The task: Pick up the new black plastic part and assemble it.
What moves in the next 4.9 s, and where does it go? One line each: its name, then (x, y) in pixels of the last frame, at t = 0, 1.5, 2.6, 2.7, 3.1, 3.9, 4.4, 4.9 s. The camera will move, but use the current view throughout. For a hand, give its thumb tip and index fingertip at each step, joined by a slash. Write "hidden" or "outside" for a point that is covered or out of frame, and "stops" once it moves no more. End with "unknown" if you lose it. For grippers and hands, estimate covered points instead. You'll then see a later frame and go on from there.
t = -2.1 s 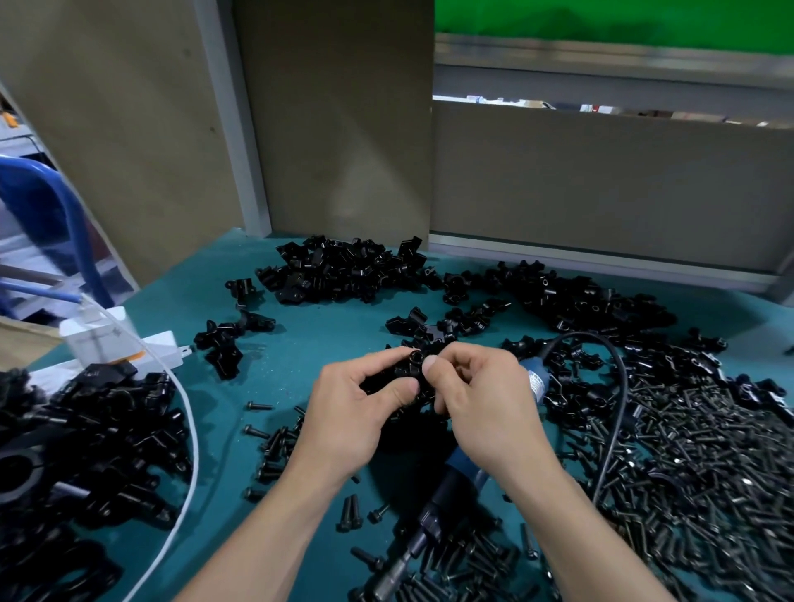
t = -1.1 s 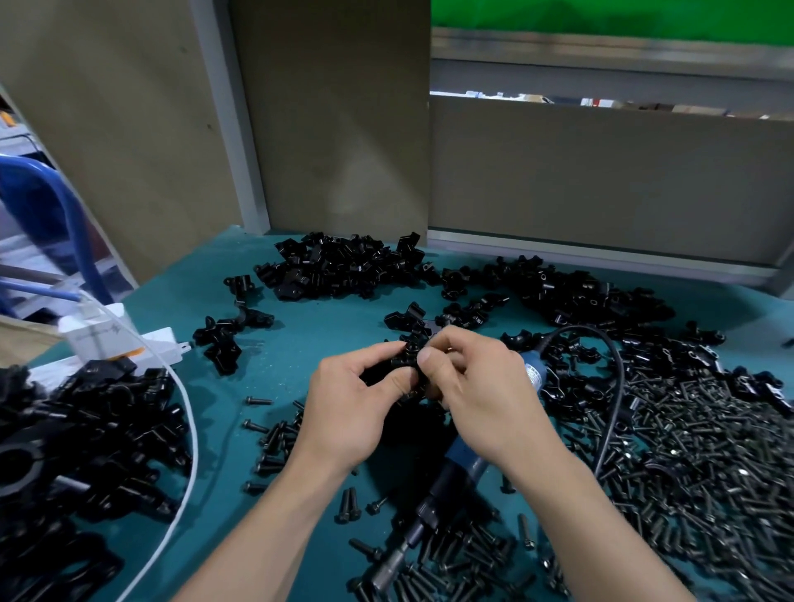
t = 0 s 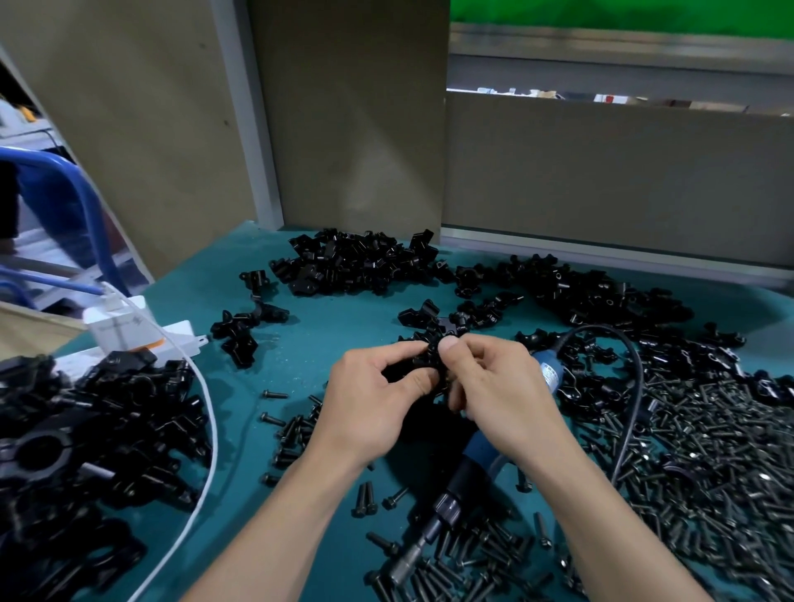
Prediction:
black plastic clamp: (419, 361) (406, 358) (400, 353) (402, 355) (406, 360) (410, 371) (414, 375) (393, 361)
dark metal screw: hidden (420, 389) (432, 364) (434, 364) (431, 366) (430, 368) (434, 376) (422, 367)
left hand: (434, 370)/(430, 339) (422, 376)/(434, 349) (404, 367)/(419, 345) (406, 368)/(422, 347) (417, 365)/(427, 353) (423, 376)/(432, 357) (427, 386)/(438, 369) (409, 371)/(413, 350)
right hand: (443, 340)/(450, 385) (424, 373)/(431, 352) (442, 363)/(440, 344) (443, 356)/(444, 340) (437, 366)/(446, 359) (437, 361)/(447, 379) (439, 371)/(465, 405) (460, 339)/(490, 397)

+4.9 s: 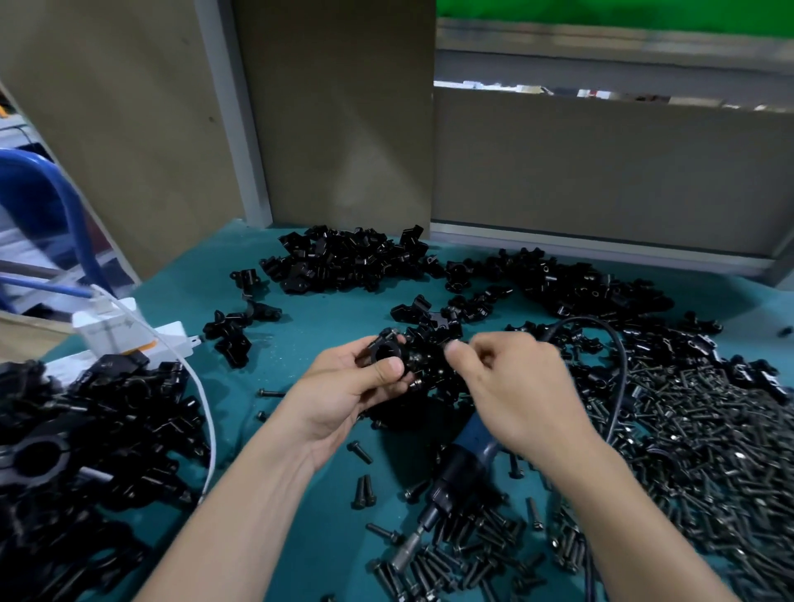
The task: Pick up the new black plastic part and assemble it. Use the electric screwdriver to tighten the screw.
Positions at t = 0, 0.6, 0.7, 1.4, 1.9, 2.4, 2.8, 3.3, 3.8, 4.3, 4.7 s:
black plastic clamp: (388, 356) (389, 365) (390, 365) (396, 373) (399, 377) (396, 379) (395, 379) (393, 374) (387, 363) (370, 349) (380, 358)
blue electric screwdriver: (476, 439) (508, 423) (528, 401) (592, 302) (588, 300) (586, 290) (583, 286) (581, 296) (566, 311) (581, 289) (572, 288)
dark metal screw: (417, 361) hidden hidden hidden hidden hidden hidden hidden hidden (398, 362) (401, 367)
left hand: (404, 366)/(407, 345) (407, 382)/(402, 349) (407, 384)/(400, 348) (416, 379)/(403, 347) (424, 390)/(411, 349) (420, 397)/(420, 365) (422, 395)/(427, 359) (411, 383)/(390, 336) (402, 374)/(387, 326) (382, 364)/(383, 341) (395, 376)/(396, 347)
right hand: (454, 334)/(483, 389) (471, 432)/(505, 425) (494, 414)/(505, 406) (538, 279)/(563, 275) (531, 282)/(556, 280) (523, 275)/(549, 268) (525, 276)/(553, 264) (525, 278)/(552, 275) (525, 283)/(547, 282) (528, 272)/(555, 258) (522, 272)/(550, 261)

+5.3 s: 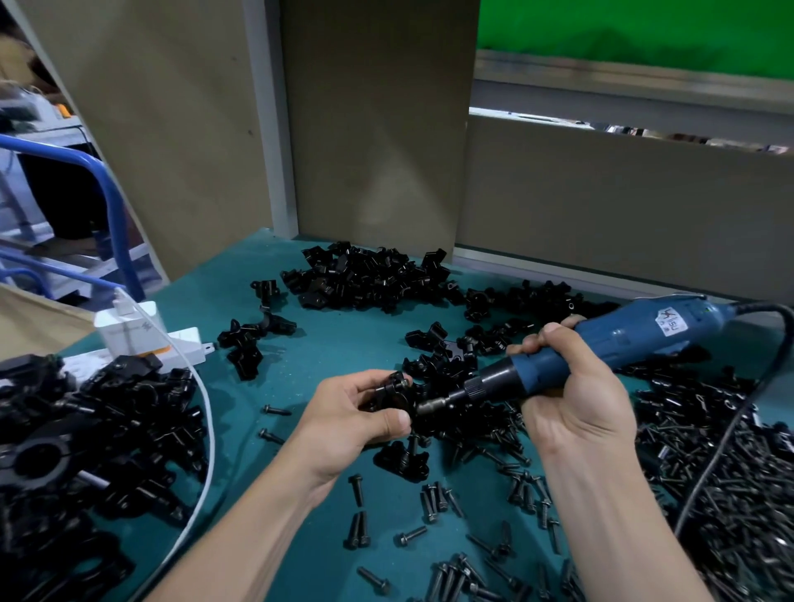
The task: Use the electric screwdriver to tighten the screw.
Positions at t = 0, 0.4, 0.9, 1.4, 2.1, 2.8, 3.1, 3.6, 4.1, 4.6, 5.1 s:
black plastic clamp: (392, 398) (392, 397) (393, 397) (390, 396) (384, 408) (373, 379) (382, 375) (384, 383) (392, 392) (406, 405) (402, 405)
blue electric screwdriver: (591, 349) (591, 349) (590, 350) (580, 356) (585, 357) (561, 343) (506, 367) (509, 378) (525, 367) (619, 367) (603, 366)
left hand: (411, 425)/(411, 384) (411, 422)/(410, 381) (412, 421)/(411, 382) (413, 423)/(409, 376) (394, 395)/(409, 406) (377, 383)/(386, 373) (384, 384)/(396, 367) (385, 389)/(399, 370) (395, 405)/(406, 375) (420, 410)/(422, 387) (428, 423)/(422, 385)
right hand: (529, 326)/(563, 318) (526, 328)/(560, 318) (527, 327)/(560, 319) (527, 333)/(557, 323) (560, 333)/(573, 311) (631, 295)/(539, 308) (558, 294)/(487, 316) (568, 298)/(482, 325) (501, 320)/(509, 311) (610, 328)/(624, 328) (584, 328)/(605, 330)

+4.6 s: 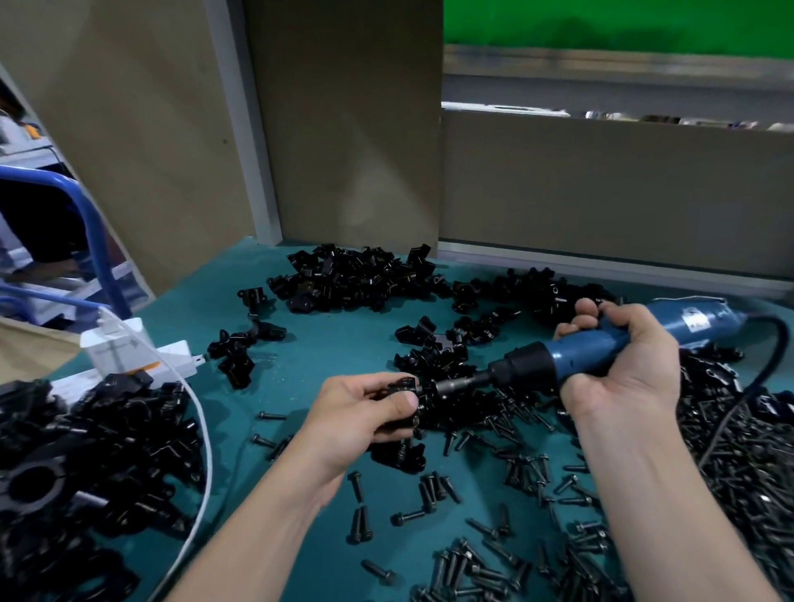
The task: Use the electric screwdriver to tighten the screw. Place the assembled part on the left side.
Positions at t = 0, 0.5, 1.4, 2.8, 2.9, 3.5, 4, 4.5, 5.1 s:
black plastic clamp: (399, 400) (396, 400) (394, 391) (355, 365) (356, 361) (351, 376) (317, 440) (321, 435) (340, 442)
blue electric screwdriver: (602, 345) (589, 346) (591, 349) (528, 341) (525, 347) (542, 400) (505, 447) (526, 442) (526, 442)
left hand: (414, 403)/(414, 381) (422, 415)/(414, 379) (415, 405)/(419, 371) (372, 389)/(380, 349) (368, 369)/(371, 346) (367, 358)/(370, 367) (301, 406)/(330, 423) (311, 403)/(335, 421) (342, 411)/(362, 425)
right hand: (590, 308)/(604, 308) (565, 311)/(586, 311) (567, 316)/(589, 314) (582, 288)/(527, 294) (543, 295)/(526, 301) (530, 358)/(551, 374) (518, 403)/(548, 471) (431, 504)/(396, 507) (422, 471)/(417, 470)

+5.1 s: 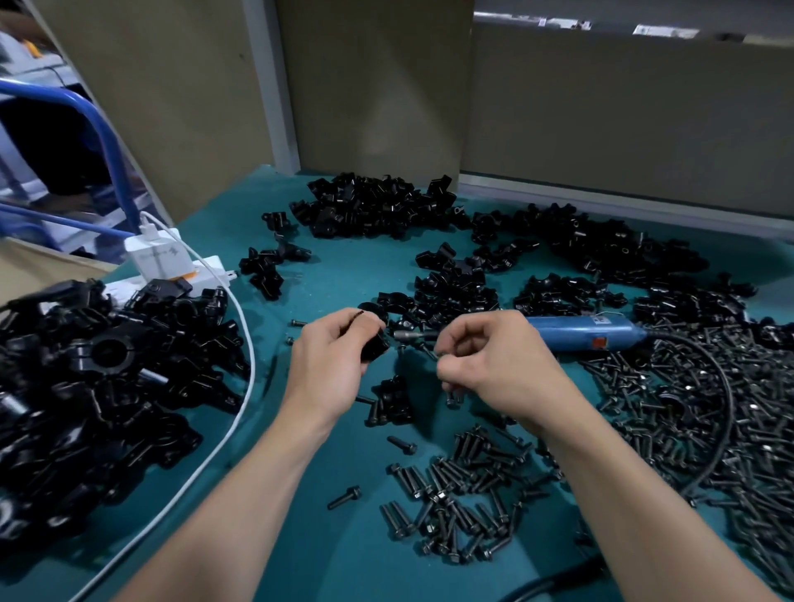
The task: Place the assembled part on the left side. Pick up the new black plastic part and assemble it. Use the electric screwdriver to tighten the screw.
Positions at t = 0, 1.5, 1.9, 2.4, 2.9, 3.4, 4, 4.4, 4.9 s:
black plastic clamp: (370, 340) (405, 340) (411, 347) (411, 348) (411, 350) (411, 346) (382, 331) (348, 315) (391, 325)
blue electric screwdriver: (546, 334) (546, 334) (546, 334) (546, 334) (546, 334) (546, 334) (536, 335) (543, 329) (620, 364)
left hand: (372, 313)/(389, 328) (423, 344)/(439, 323) (432, 350)/(442, 316) (426, 356)/(423, 317) (428, 356)/(429, 320) (425, 353)/(421, 317) (393, 322)/(399, 332) (356, 299)/(370, 311) (393, 310)/(406, 311)
right hand: (443, 369)/(438, 366) (435, 332)/(439, 334) (432, 323)/(445, 360) (434, 335)/(439, 364) (430, 337)/(431, 373) (429, 332)/(436, 365) (555, 305)/(553, 344) (553, 307)/(568, 322) (662, 299)/(634, 325)

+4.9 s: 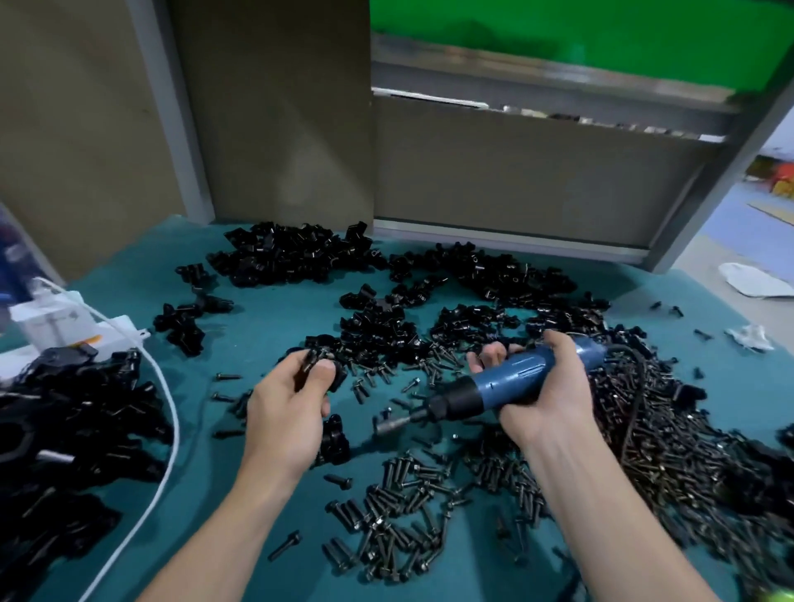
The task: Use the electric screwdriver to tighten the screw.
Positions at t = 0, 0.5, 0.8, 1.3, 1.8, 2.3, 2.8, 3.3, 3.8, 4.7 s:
black plastic clamp: (319, 369) (315, 383) (325, 386) (340, 389) (338, 394) (337, 398) (336, 395) (336, 395) (333, 394) (330, 397)
blue electric screwdriver: (511, 379) (493, 322) (498, 323) (493, 329) (491, 322) (490, 326) (484, 342) (477, 345) (476, 345) (471, 346)
dark metal screw: hidden (338, 374) (351, 385) (361, 380) (356, 384) (355, 388) (355, 389) (352, 394) (348, 394) (344, 398)
left hand: (320, 355)/(332, 354) (339, 380)/(332, 377) (352, 388)/(353, 370) (369, 389)/(348, 365) (363, 396)/(361, 391) (364, 407)/(367, 387) (361, 408)/(340, 366) (335, 422)/(340, 371) (347, 421)/(338, 369) (351, 416)/(337, 369)
right hand: (536, 322)/(520, 344) (486, 287)/(498, 294) (494, 289)/(505, 294) (495, 297)/(503, 298) (493, 290)/(500, 294) (490, 294)/(499, 298) (486, 306)/(498, 312) (478, 310)/(492, 315) (475, 311)/(490, 315) (470, 310)/(485, 315)

